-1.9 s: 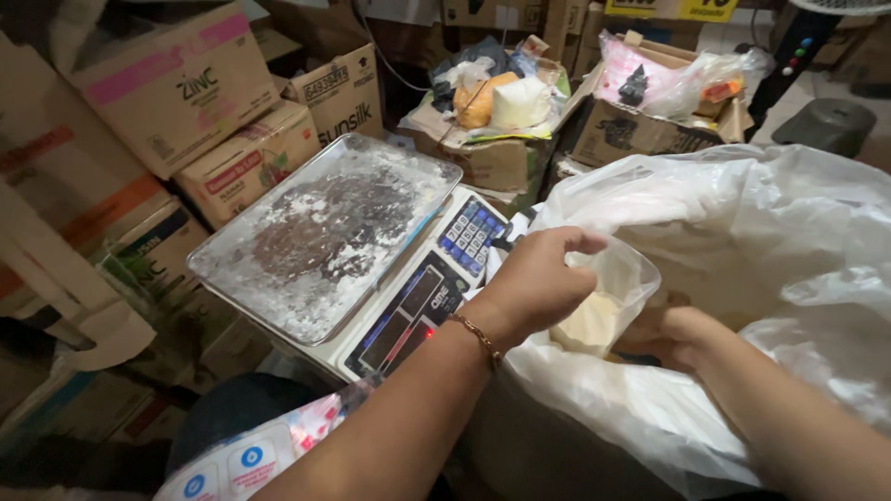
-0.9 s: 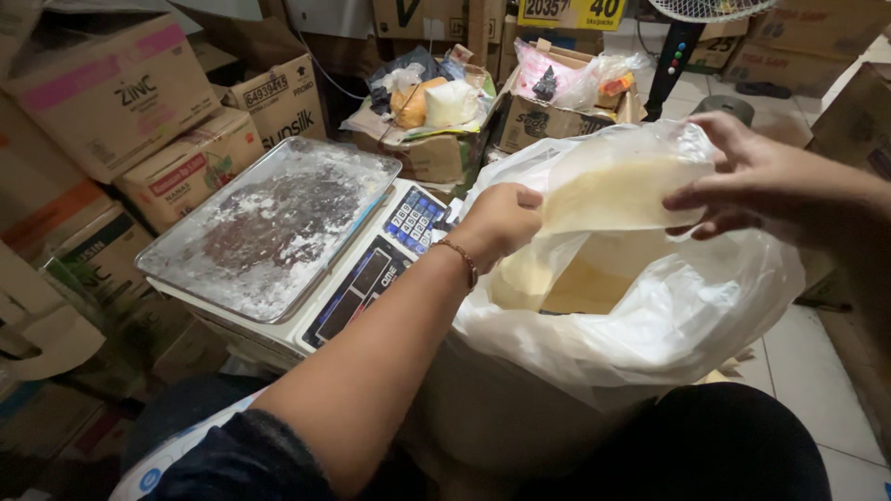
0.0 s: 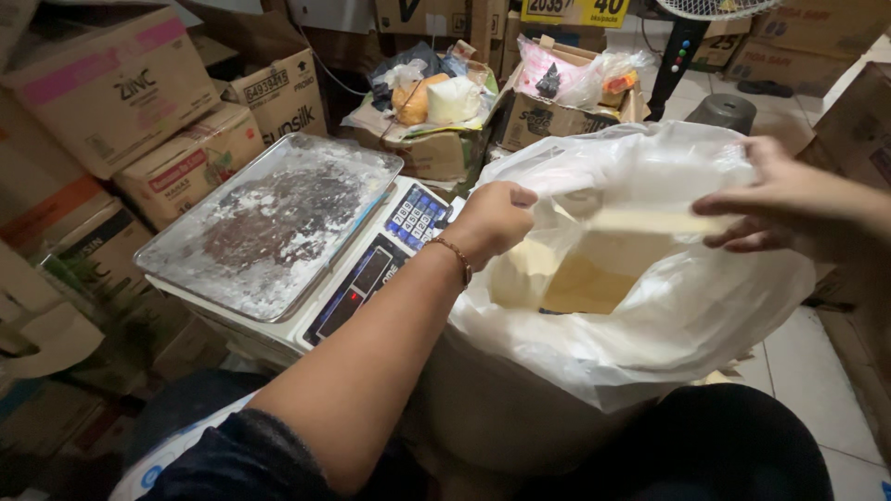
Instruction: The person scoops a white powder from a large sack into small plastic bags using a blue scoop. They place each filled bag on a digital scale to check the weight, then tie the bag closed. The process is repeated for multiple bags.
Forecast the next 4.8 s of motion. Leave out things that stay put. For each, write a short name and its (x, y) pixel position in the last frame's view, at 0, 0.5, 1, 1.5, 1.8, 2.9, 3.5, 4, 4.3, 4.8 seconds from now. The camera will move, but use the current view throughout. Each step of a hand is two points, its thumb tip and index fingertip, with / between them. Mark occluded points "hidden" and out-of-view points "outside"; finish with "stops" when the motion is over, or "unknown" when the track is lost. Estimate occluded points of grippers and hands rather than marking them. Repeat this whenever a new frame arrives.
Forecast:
small clear plastic bag of powder: (526, 267) (535, 263) (551, 265) (570, 219) (580, 218) (599, 202) (587, 222) (393, 195) (243, 219) (244, 236)
left hand: (523, 221)/(535, 200) (539, 223)/(552, 204) (561, 191)/(570, 168) (514, 236)/(561, 252) (527, 222)/(568, 241) (467, 189)/(537, 187) (527, 232)/(545, 227) (324, 189)/(380, 195) (188, 204)/(201, 215) (206, 229)/(199, 209)
right hand: (690, 213)/(726, 158) (600, 250)/(570, 216) (574, 217)/(574, 240) (634, 99)/(634, 132) (637, 112)/(639, 139) (704, 65)/(691, 94) (651, 96)/(636, 120) (456, 59)/(450, 99) (298, 134)/(295, 159) (299, 191)/(296, 205)

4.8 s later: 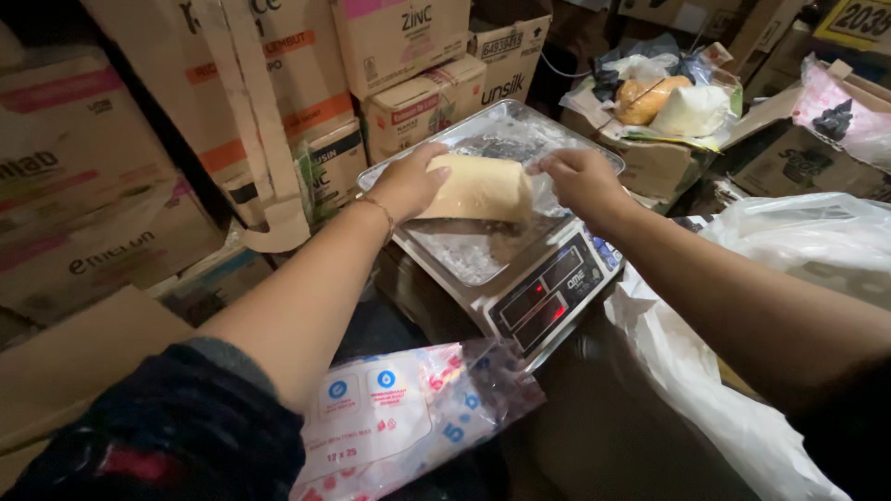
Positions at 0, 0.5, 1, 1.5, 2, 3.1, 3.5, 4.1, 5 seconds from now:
small clear plastic bag of powder: (476, 189) (501, 193) stops
blue plastic scoop: (847, 418) (847, 418) (847, 418) (847, 418) hidden (786, 359) (809, 367) (848, 381) outside
left hand: (449, 171)/(444, 149) (516, 168)/(487, 119) (742, 454)/(751, 402) (719, 462)/(745, 402) (733, 445)/(759, 385) (738, 464)/(763, 397) (742, 463)/(773, 397) (763, 466)/(798, 400) (592, 265)/(573, 205)
right hand: (545, 163)/(533, 175) (596, 171)/(586, 178) (768, 334)/(763, 339) (733, 342)/(736, 334) (730, 374)/(737, 387) (765, 346)/(751, 345) (722, 376)/(710, 369) (798, 357)/(805, 360) outside/(869, 294)

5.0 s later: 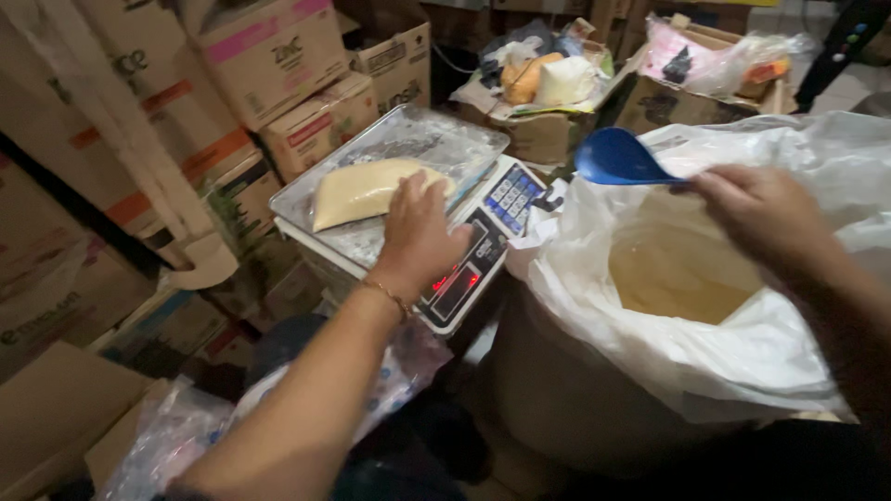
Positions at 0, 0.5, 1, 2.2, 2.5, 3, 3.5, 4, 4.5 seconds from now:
blue plastic scoop: (629, 163) (479, 154) (447, 182) (616, 152) (697, 216) (711, 230) (718, 248) (622, 185) (482, 154)
left hand: (469, 227)/(441, 180) (371, 209)/(350, 188) (370, 213)/(351, 195) (434, 201)/(410, 151) (603, 346)/(610, 286) (604, 349)/(609, 294) (605, 355)/(611, 302) (588, 340)/(589, 287) (563, 335)/(562, 287)
right hand: (707, 187)/(689, 197) (532, 139)/(525, 152) (496, 177)/(497, 187) (700, 187)/(690, 193) (801, 243)/(772, 246) (795, 268)/(778, 275) (789, 271)/(771, 278) (717, 206)/(709, 221) (539, 143)/(532, 153)

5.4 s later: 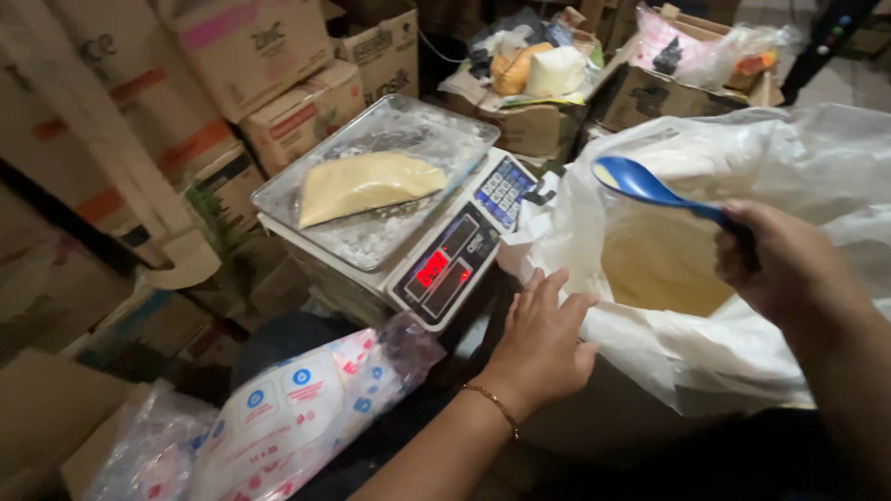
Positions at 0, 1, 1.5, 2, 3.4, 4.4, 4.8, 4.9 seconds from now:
small clear plastic bag of powder: (369, 186) (369, 186) (369, 186) (369, 186) (339, 176) (564, 230) (597, 238) (621, 230)
blue plastic scoop: (643, 186) (700, 253) (701, 247) (685, 288) stops
left hand: (592, 351)/(591, 299) (598, 364)/(600, 310) (597, 365)/(598, 312) (593, 345)/(592, 293) (404, 235)/(388, 210) (549, 155)/(529, 112) (591, 124)/(603, 133) (630, 119)/(639, 131)
right hand: (730, 209)/(726, 221) (759, 279)/(749, 291) (761, 273)/(741, 278) (660, 249)/(668, 236) (403, 116)/(412, 127) (601, 145)/(611, 153) (673, 159)/(689, 169) (722, 140)/(721, 162)

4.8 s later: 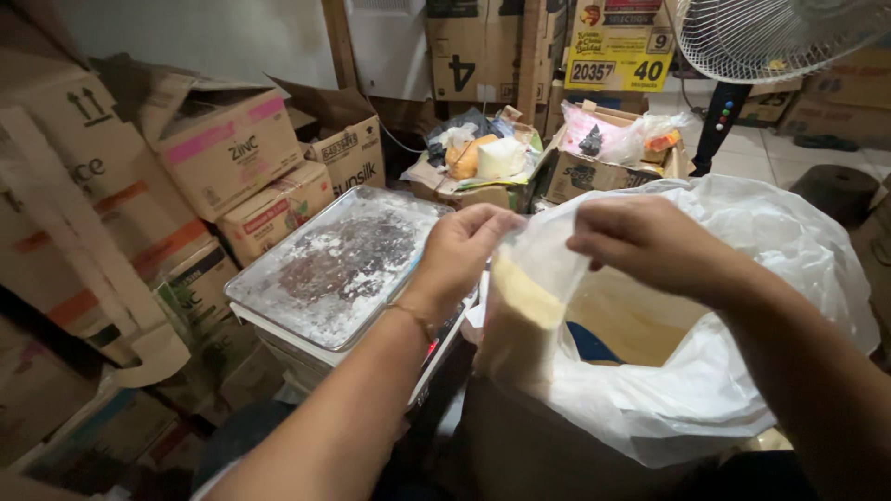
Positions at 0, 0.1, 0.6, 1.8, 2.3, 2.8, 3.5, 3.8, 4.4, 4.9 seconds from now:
small clear plastic bag of powder: (523, 309) (540, 301) (564, 309) (544, 341) (549, 356) (573, 344) (568, 326) (608, 329) (562, 325) (598, 289)
left hand: (510, 216)/(523, 222) (536, 212)/(547, 220) (559, 214)/(567, 232) (571, 287)/(541, 259) (589, 322)/(591, 310) (585, 320)/(576, 311) (577, 270)/(579, 285) (620, 266)/(630, 279) (557, 326)/(571, 337) (578, 292)/(595, 301)
right hand: (573, 240)/(590, 247) (608, 224)/(615, 240) (640, 233)/(634, 253) (554, 292)/(548, 287) (567, 284)/(555, 289) (615, 293)/(613, 282) (557, 348)/(543, 295) (584, 301)/(587, 291) (532, 341)/(523, 333) (567, 287)/(543, 292)

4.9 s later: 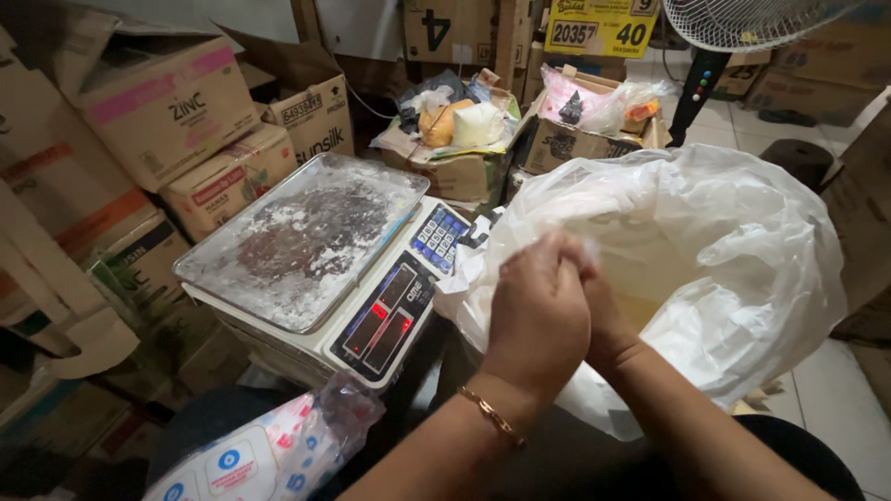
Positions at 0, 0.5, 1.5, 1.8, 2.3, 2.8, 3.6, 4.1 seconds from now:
small clear plastic bag of powder: (585, 262) (534, 310) (531, 326) (530, 332) (506, 325) (510, 328) (515, 332) (515, 343)
left hand: (563, 264)/(580, 273) (542, 282)/(510, 226) (543, 275)/(539, 293) (540, 263)/(541, 276) (520, 285)/(512, 283) (562, 164)/(556, 176) (504, 268)/(503, 269) (508, 266)/(505, 266)
right hand: (548, 258)/(523, 264) (530, 238)/(523, 256) (552, 238)/(553, 208) (557, 289)/(547, 270) (551, 248)/(567, 272) (601, 194)/(582, 206) (514, 269)/(515, 267) (509, 279)/(521, 262)

